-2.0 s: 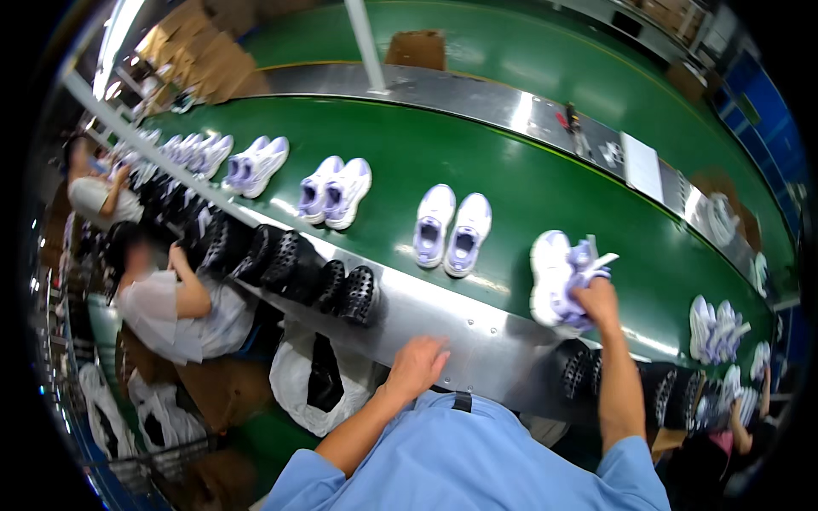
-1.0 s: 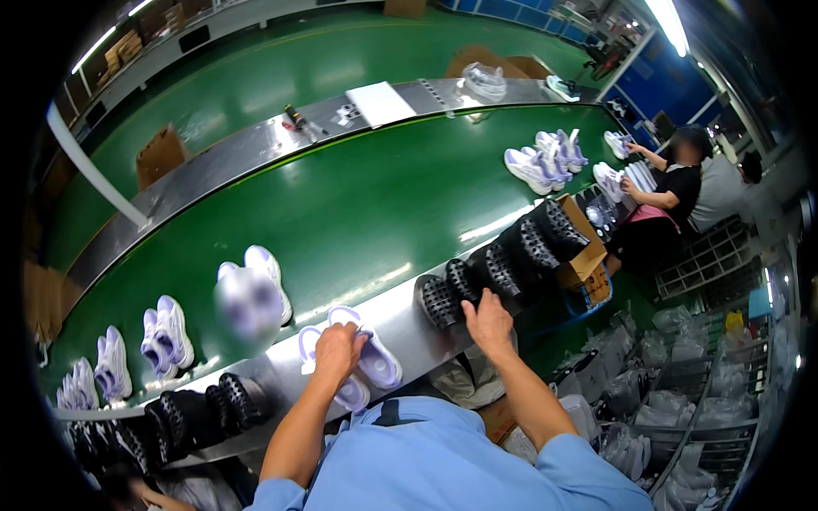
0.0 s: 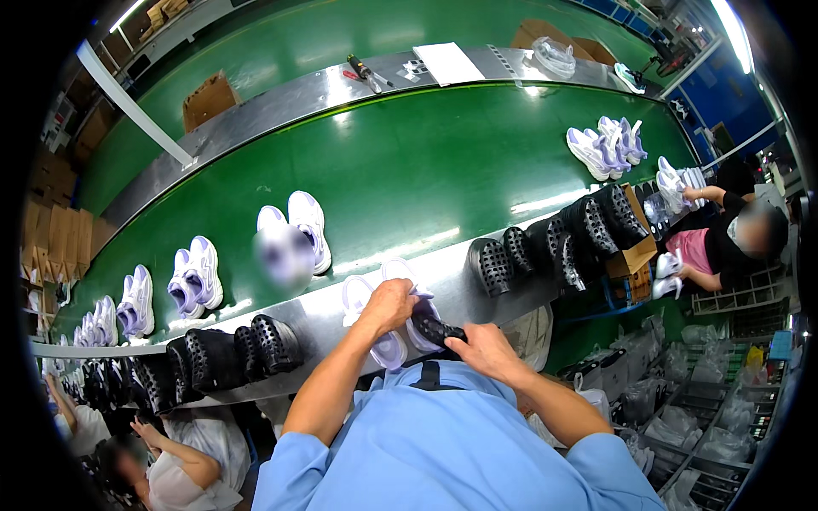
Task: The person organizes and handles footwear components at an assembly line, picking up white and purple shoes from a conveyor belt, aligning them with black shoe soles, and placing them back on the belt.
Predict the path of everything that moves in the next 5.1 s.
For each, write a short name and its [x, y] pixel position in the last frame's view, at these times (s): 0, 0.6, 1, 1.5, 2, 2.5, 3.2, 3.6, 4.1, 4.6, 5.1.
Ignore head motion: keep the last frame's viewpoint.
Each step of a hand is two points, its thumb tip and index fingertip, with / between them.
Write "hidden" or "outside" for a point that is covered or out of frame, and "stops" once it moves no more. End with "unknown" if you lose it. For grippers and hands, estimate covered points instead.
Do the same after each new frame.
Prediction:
white and purple sneaker: [369, 324] [369, 324] [369, 324] [369, 324] [369, 324] [369, 324] [369, 324] [369, 324] [387, 299] [381, 293] [381, 293]
white and purple sneaker: [413, 304] [429, 295] [432, 295] [427, 294] [440, 281] [440, 281] [419, 284] [422, 281] [427, 287] [420, 291] [419, 283]
black perforated shoe insert: [437, 331] [441, 307] [441, 307] [441, 305] [451, 299] [444, 300] [435, 300] [430, 293] hidden hidden hidden
black perforated shoe insert: hidden hidden hidden hidden hidden hidden hidden hidden [251, 349] [252, 352] [304, 320]
left hand: [416, 298]/[408, 297] [429, 306]/[417, 294] [426, 306]/[416, 294] [441, 324]/[414, 285] [443, 289]/[424, 243] [495, 263]/[473, 275] [434, 313]/[400, 286] [425, 299]/[402, 282] [397, 326]/[379, 309] [260, 366]/[246, 371] [318, 359]/[289, 350]
right hand: [447, 342]/[466, 340] [557, 314]/[580, 307] [564, 283]/[584, 271] [470, 311]/[478, 291] [490, 299]/[514, 280] [502, 311]/[516, 303] [444, 308]/[449, 281] [439, 297]/[448, 279] [437, 304]/[447, 291] [425, 344]/[434, 338] [364, 330]/[362, 322]

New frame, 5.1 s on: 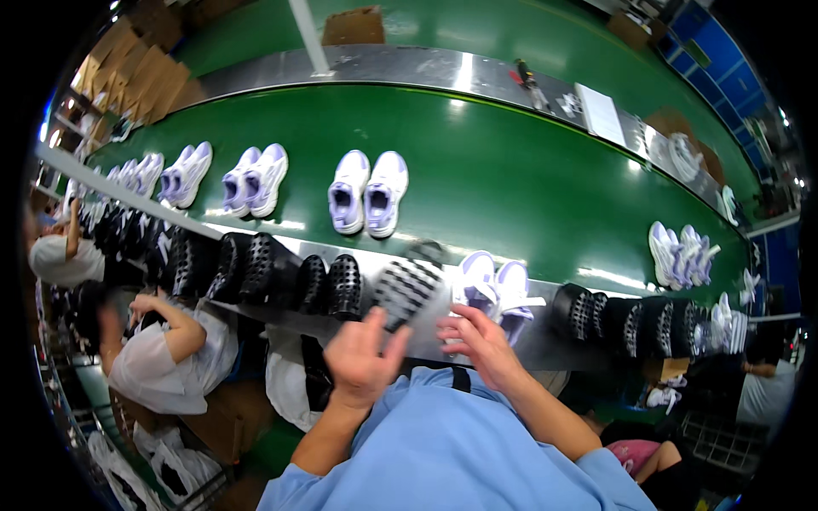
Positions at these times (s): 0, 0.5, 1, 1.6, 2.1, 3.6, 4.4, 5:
white and purple sneaker: [474, 289] [474, 289] [479, 287] [459, 288] [453, 291] [448, 293] [447, 307] [433, 315]
black perforated shoe insert: [408, 286] [453, 338] [487, 336] [468, 309] [452, 303] hidden hidden hidden
left hand: [400, 330]/[380, 310] [464, 311]/[464, 296] [470, 301]/[463, 289] [464, 300]/[463, 294] [443, 314]/[435, 278] [446, 323]/[448, 320] [442, 345]/[423, 326] [395, 314]/[410, 277]
right hand: [458, 323]/[450, 313] [467, 350]/[483, 327] [489, 354]/[508, 347] [466, 321]/[477, 308] [451, 311]/[471, 306] [488, 292]/[473, 297] [460, 307]/[457, 304] [456, 332]/[458, 328]

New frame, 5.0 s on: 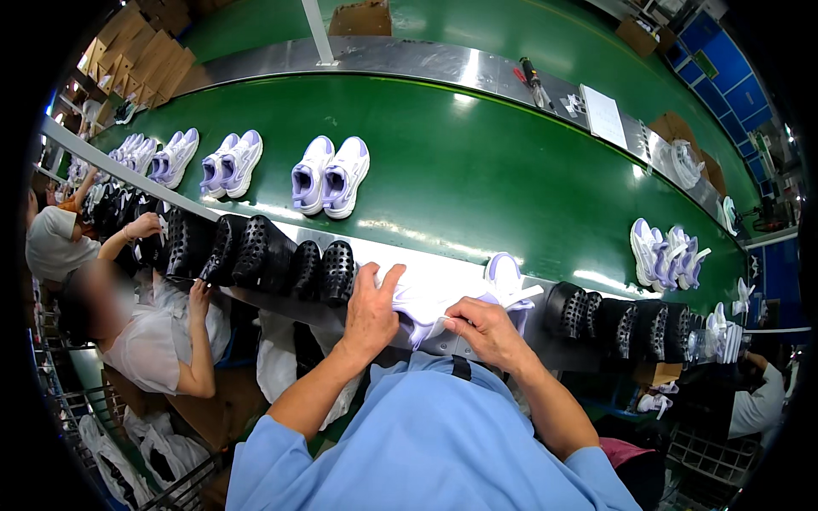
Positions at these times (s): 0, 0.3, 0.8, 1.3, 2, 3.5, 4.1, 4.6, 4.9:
white and purple sneaker: [423, 307] [417, 316] [416, 322] [430, 283] stops
white and purple sneaker: [506, 293] [506, 293] [506, 293] [506, 293] [502, 301] [486, 294] [492, 306] stops
left hand: [385, 305]/[401, 268] [390, 305]/[417, 275] [396, 318]/[414, 285] [411, 315]/[397, 303] [476, 328]/[469, 321] [476, 317]/[462, 320] [473, 316]/[460, 322] [463, 311]/[457, 319] [464, 308]/[462, 317]
right hand: [446, 325]/[448, 321] [435, 326]/[440, 327] [429, 329]/[442, 331] [425, 314]/[435, 299] [506, 327]/[518, 324] [468, 325]/[470, 332] [498, 283]/[494, 300] [488, 304]/[491, 314] [480, 310]/[478, 317]

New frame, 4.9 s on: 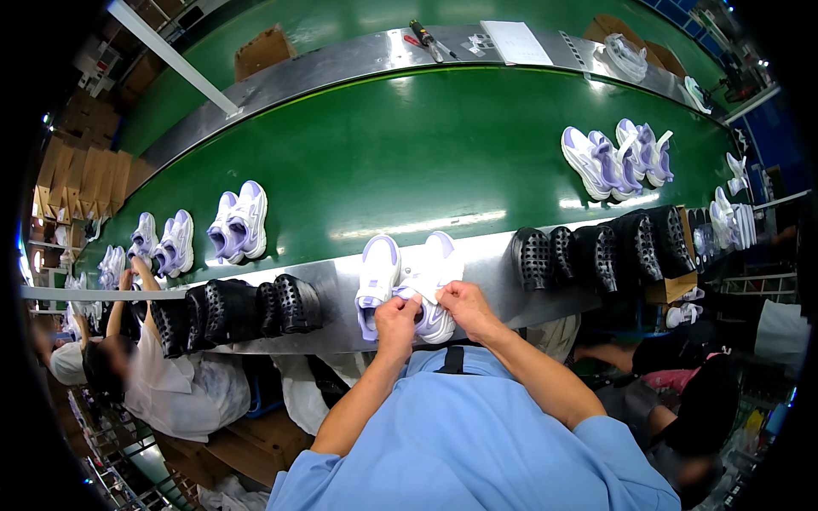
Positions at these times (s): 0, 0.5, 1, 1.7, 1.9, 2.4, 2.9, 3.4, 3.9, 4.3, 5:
white and purple sneaker: [377, 286] [377, 286] [377, 286] [374, 279] [380, 272] [338, 196] [287, 213] stops
white and purple sneaker: [435, 286] [433, 282] [434, 278] [421, 269] [425, 263] [378, 192] [328, 203] stops
white and purple sneaker: [584, 164] [584, 164] [584, 164] [584, 164] [584, 164] [584, 164] [584, 164] [557, 165] [464, 152] [363, 269] [368, 290]
white and purple sneaker: [611, 166] [611, 166] [611, 166] [611, 166] [611, 166] [611, 166] [611, 166] [584, 162] [499, 149] [397, 273] [406, 274]
left hand: [418, 296]/[420, 306] [429, 318]/[422, 319] [424, 313]/[421, 304] [414, 333]/[412, 311] [420, 328]/[421, 309] [369, 237]/[364, 225] [355, 269]/[351, 243] [357, 388]/[347, 373] [390, 310]/[380, 289] [383, 276]/[369, 244] [372, 276]/[374, 269]
right hand: [434, 292]/[436, 300] [451, 299]/[456, 295] [442, 307]/[452, 305] [434, 293]/[446, 296] [438, 290]/[449, 294] [469, 320]/[473, 319] [491, 192]/[506, 186] [587, 177]/[598, 181] [496, 147]/[504, 143] [397, 286]/[408, 281] [551, 275]/[571, 271]

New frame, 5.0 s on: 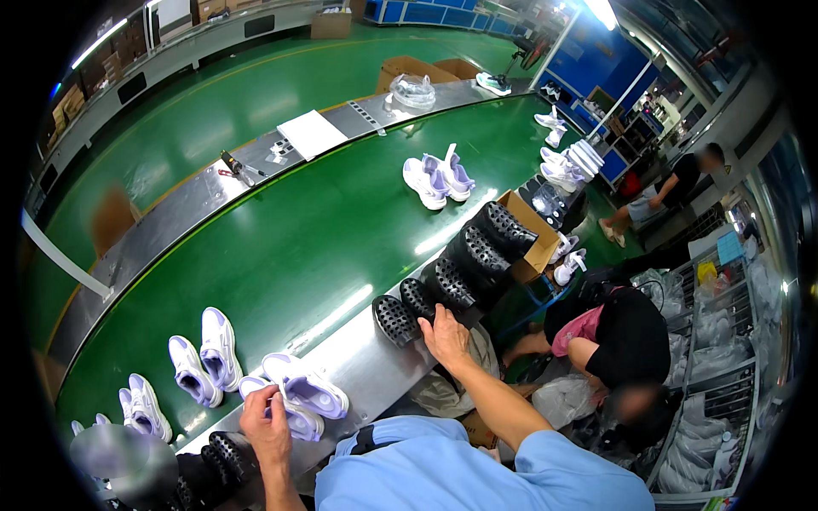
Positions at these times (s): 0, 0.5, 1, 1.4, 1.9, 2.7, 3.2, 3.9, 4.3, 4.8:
white and purple sneaker: [281, 409] [281, 406] [275, 406] [275, 406] [275, 406] [282, 408] [307, 388] [307, 388] [307, 388] [297, 384]
white and purple sneaker: [307, 386] [307, 386] [307, 386] [300, 386] [321, 368] [324, 371] [307, 384] stops
black perforated shoe insert: [418, 299] [422, 299] [373, 404] [345, 406] [340, 372] [343, 367] hidden hidden hidden hidden
black perforated shoe insert: hidden hidden hidden hidden hidden [219, 465] [221, 469] [255, 406] [294, 437] [330, 420]
left hand: [276, 397]/[274, 390] [303, 403]/[302, 396] [367, 402]/[350, 370] [306, 388]/[287, 371] [329, 363]/[325, 353] [332, 434]/[311, 423] [242, 473]/[234, 478] [278, 442]/[252, 437] [272, 410]/[270, 398] [295, 401]/[286, 398]
right hand: [422, 320]/[438, 306] [430, 318]/[445, 315] [406, 412]/[405, 396] [358, 407]/[377, 402] [347, 386]/[349, 370] [351, 368]/[352, 351] [368, 373]/[374, 365] [279, 401]/[276, 408] [297, 447]/[293, 432] [339, 426]/[356, 410]

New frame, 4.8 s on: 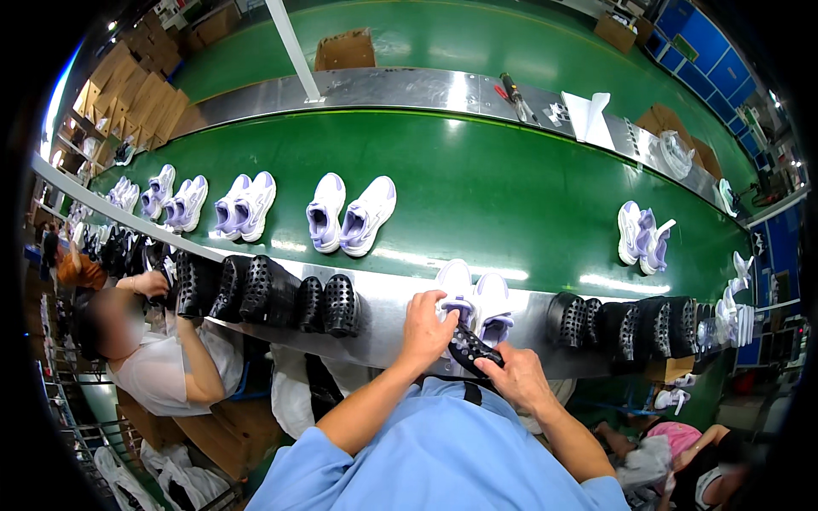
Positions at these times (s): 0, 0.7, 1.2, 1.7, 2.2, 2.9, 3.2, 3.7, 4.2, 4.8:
white and purple sneaker: [454, 299] [448, 312] [449, 307] [443, 311] [443, 314] [434, 314] [431, 324] [429, 338] [430, 329] [427, 344]
black perforated shoe insert: [473, 351] [449, 324] [447, 321] hidden hidden hidden hidden hidden hidden hidden
left hand: [452, 313]/[446, 304] [442, 316]/[442, 285] [436, 324]/[427, 299] [418, 323]/[416, 317] [418, 329]/[418, 313] [434, 342]/[435, 337] [421, 352]/[424, 342] [419, 365]/[411, 351] [396, 334]/[412, 299] [404, 343]/[426, 313]
right hand: [477, 362]/[497, 361] [460, 343]/[478, 326] [456, 323]/[471, 318] [452, 323]/[443, 298] [449, 309]/[447, 305] [457, 298]/[458, 309] [451, 304]/[452, 313] [445, 323]/[443, 325] [448, 347]/[450, 342] [435, 352]/[444, 349]

